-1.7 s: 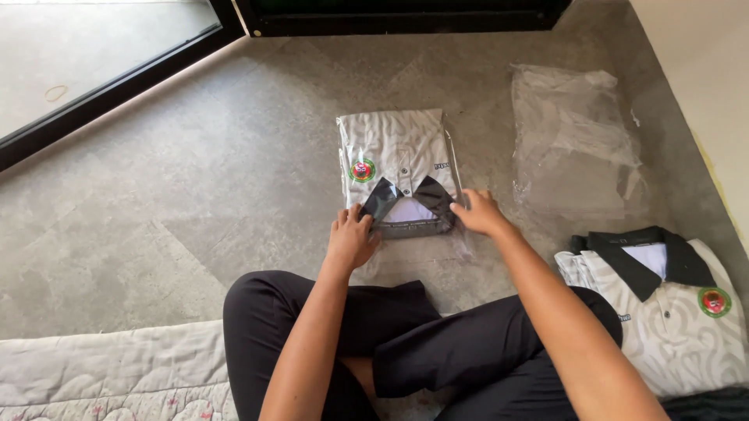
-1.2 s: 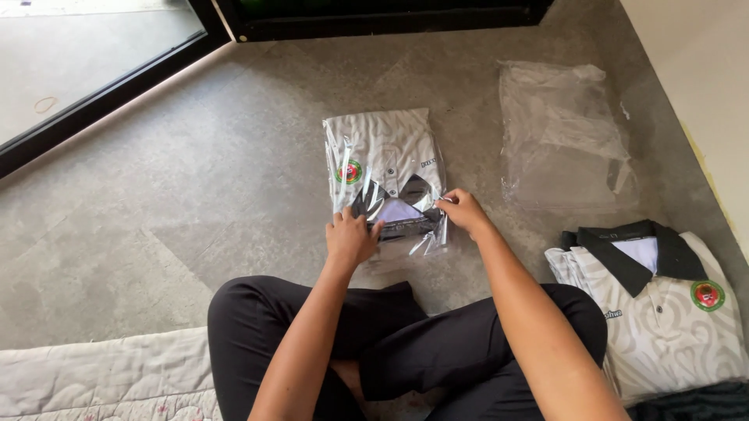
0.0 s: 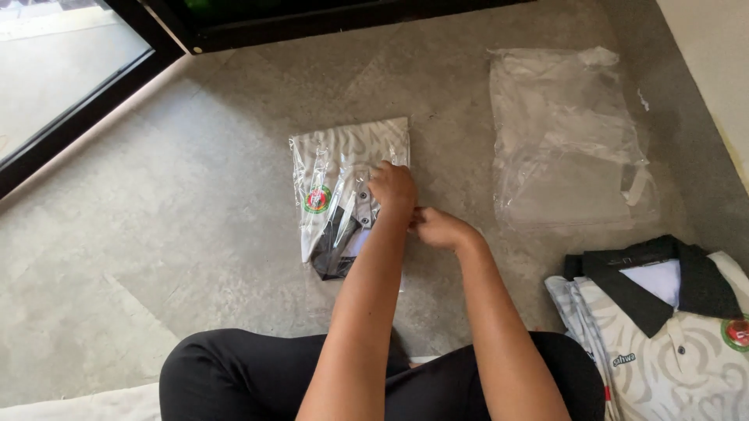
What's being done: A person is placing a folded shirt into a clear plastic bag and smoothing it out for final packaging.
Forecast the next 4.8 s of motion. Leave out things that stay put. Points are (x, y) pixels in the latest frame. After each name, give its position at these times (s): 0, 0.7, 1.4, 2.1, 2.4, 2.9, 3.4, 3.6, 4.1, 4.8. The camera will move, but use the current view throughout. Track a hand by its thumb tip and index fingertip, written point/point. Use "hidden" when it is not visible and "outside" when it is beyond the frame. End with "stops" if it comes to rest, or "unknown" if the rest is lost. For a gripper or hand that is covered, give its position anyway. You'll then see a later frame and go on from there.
folded white polo shirt in clear plastic bag: (351, 199) (397, 211) (283, 230) (330, 224) (352, 227) (348, 220) (337, 223) stops
left hand: (396, 175)/(393, 178) (421, 178)/(416, 177) (231, 222)/(216, 225) (276, 225)/(269, 214) (292, 225)/(285, 227) (285, 221)/(273, 225) (327, 242)/(305, 211) (331, 240)/(310, 211) (327, 214)/(300, 188) (334, 192)/(311, 170)
right hand: (407, 231)/(409, 217) (435, 201)/(435, 201) (370, 231)/(376, 225) (399, 234)/(400, 236) (419, 248)/(424, 254) (416, 236)/(427, 239) (354, 242)/(363, 211) (356, 243)/(366, 213) (344, 225)/(358, 195) (339, 199)/(349, 168)

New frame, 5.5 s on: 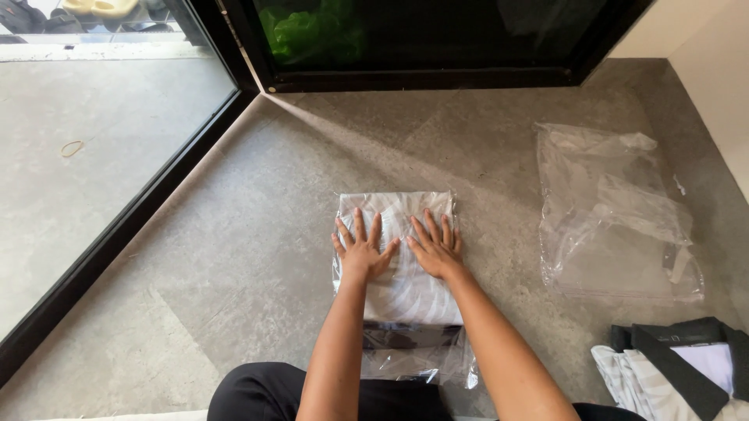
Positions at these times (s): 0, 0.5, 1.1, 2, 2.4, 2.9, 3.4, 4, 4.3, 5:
folded white polo shirt in clear plastic bag: (398, 272) (402, 272) (406, 258) (403, 262) (402, 253) (404, 252) (400, 241) stops
left hand: (399, 241)/(377, 218) (399, 272)/(382, 237) (402, 327)/(392, 279) (386, 322)/(385, 290) (384, 309)/(379, 282) (379, 311)/(369, 296) (398, 350)/(395, 329) (395, 318)/(394, 317) (394, 318)/(392, 316) (364, 348)/(367, 313)
right hand: (409, 237)/(414, 218) (418, 232)/(415, 213) (423, 293)/(430, 251) (427, 329)/(422, 279) (422, 307)/(420, 267) (431, 312)/(437, 282) (436, 333)/(435, 327) (433, 361)/(442, 334) (433, 337)/(442, 327) (441, 328)/(444, 337)

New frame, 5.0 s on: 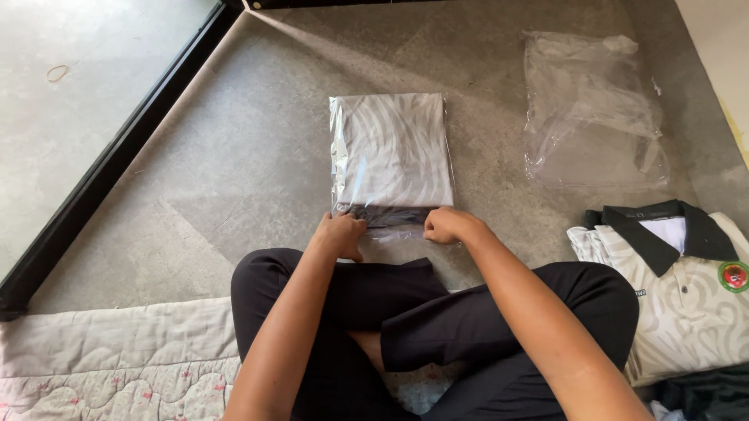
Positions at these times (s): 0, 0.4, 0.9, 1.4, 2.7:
left hand: (361, 262)/(362, 233) (359, 228)/(352, 225) (375, 262)/(353, 234) (348, 233)/(348, 227) (341, 214)/(340, 213)
right hand: (431, 235)/(434, 244) (432, 233)/(441, 243) (428, 236)/(433, 241) (439, 238)/(440, 240) (446, 227)/(451, 222)

